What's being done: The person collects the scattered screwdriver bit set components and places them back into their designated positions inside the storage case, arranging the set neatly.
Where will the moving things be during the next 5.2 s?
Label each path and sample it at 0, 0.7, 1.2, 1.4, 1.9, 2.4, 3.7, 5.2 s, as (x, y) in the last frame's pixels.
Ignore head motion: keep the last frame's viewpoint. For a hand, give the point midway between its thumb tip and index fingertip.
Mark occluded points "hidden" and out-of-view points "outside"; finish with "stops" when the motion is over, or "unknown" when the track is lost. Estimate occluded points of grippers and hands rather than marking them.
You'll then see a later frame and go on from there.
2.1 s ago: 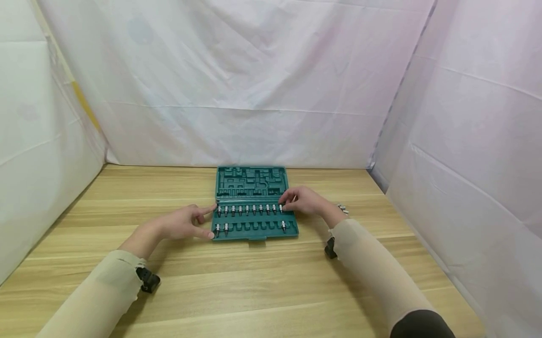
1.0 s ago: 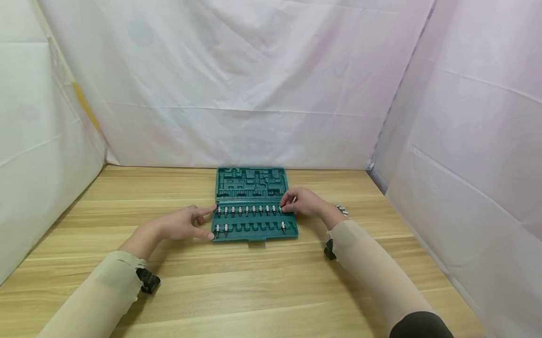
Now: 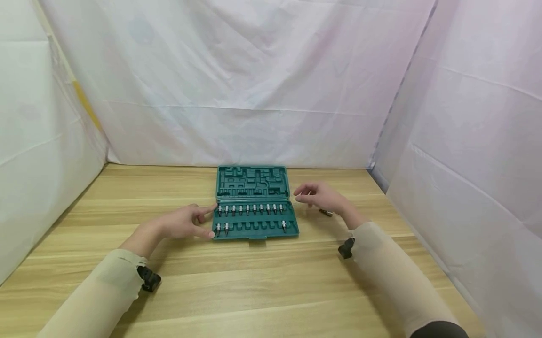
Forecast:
silver socket screwdriver bit: hidden (343, 213) (343, 213) (343, 214) (344, 214) (343, 216) (335, 222) (290, 204)
right hand: (296, 198) (337, 200) (349, 215) (348, 217) (349, 217) (349, 221) (338, 225) (290, 204)

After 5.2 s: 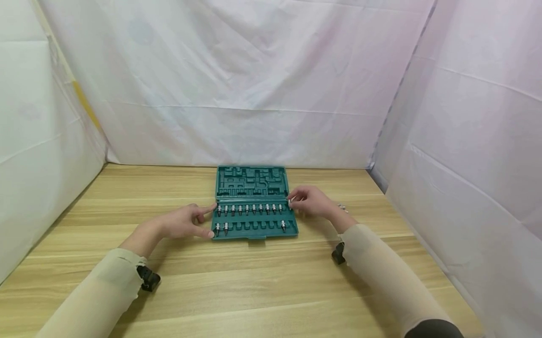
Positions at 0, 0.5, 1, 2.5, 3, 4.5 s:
right hand: (290, 204) (287, 206) (287, 207) (286, 206) (293, 204) (349, 214)

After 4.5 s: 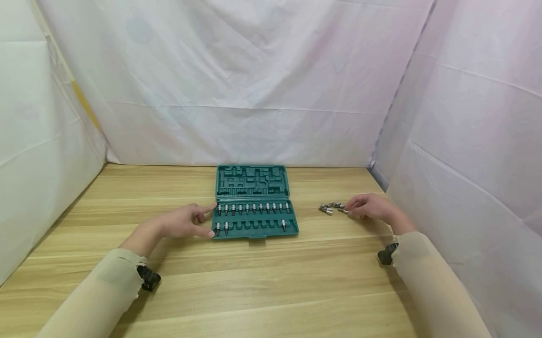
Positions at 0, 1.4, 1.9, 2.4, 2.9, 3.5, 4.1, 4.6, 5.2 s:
silver socket screwdriver bit: (343, 210) (307, 203) (277, 203) (252, 206) (240, 213) (235, 225) stops
right hand: (349, 213) (309, 201) (275, 202) (251, 206) (239, 213) (231, 222) stops

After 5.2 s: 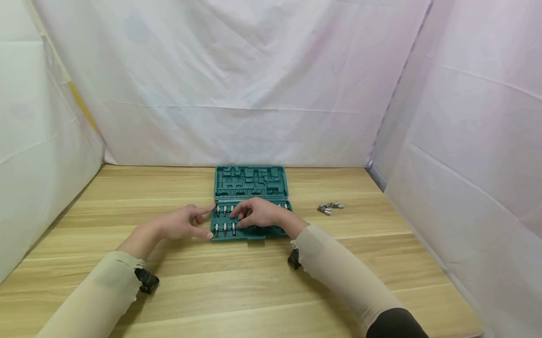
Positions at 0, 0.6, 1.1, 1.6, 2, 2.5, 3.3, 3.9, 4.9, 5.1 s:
silver socket screwdriver bit: (339, 206) (339, 206) (339, 206) (339, 206) (339, 206) (339, 208) (333, 198) (294, 199) (249, 217) (245, 223)
right hand: (233, 223) (280, 202) (335, 196) (346, 206) (344, 208) (344, 210) (337, 200) (296, 200) (249, 216) (244, 221)

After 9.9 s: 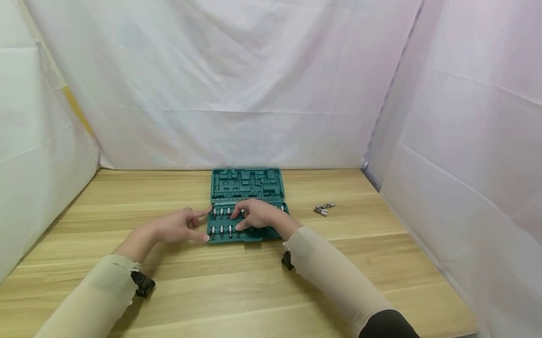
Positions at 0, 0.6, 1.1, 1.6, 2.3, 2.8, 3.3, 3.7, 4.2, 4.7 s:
silver socket screwdriver bit: (329, 206) (329, 206) (329, 206) (329, 206) (337, 208) (333, 197) (298, 202) (277, 204) (263, 209) (254, 213)
right hand: (232, 226) (259, 204) (318, 193) (333, 201) (341, 210) (336, 200) (301, 202) (278, 206) (266, 212) (255, 215)

